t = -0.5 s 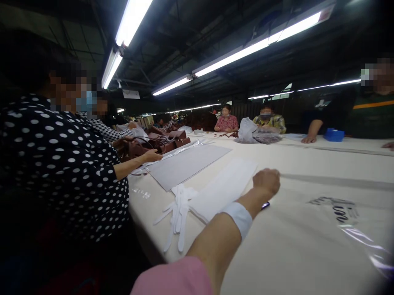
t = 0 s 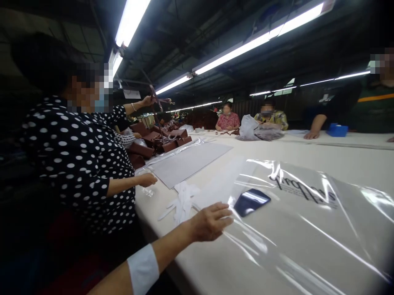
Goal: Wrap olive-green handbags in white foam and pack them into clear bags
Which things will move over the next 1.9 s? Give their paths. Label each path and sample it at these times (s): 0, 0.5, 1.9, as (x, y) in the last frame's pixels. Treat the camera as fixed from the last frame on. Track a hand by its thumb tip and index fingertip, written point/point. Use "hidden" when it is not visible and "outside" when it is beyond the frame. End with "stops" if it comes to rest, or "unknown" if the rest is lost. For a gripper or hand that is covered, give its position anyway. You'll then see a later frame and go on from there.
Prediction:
clear plastic bag with black logo: (302, 221) (299, 262) (300, 251)
left hand: (223, 227)/(233, 221) (213, 258)/(227, 247) (302, 277)/(300, 277)

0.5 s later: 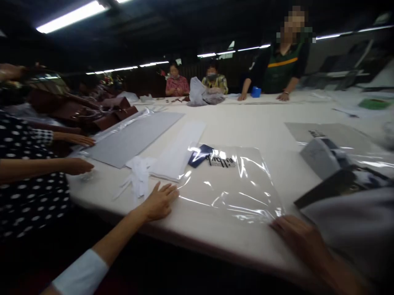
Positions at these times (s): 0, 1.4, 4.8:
olive-green handbag wrapped in white foam: (352, 215) (352, 215) (285, 264)
clear plastic bag with black logo: (227, 182) (223, 178) (234, 176)
left hand: (173, 206)/(183, 194) (226, 188)/(226, 189) (245, 176)/(242, 178)
right hand: (277, 227)/(281, 232) (232, 204)/(233, 204) (372, 291)/outside

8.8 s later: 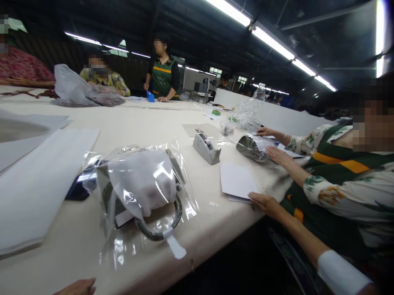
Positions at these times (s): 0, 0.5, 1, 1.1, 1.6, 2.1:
clear plastic bag with black logo: (143, 197) (143, 197) (143, 197) (143, 191) (137, 203) (141, 196)
white card sheet: (239, 181) (213, 245) (186, 273) (152, 284) (133, 185) (136, 176)

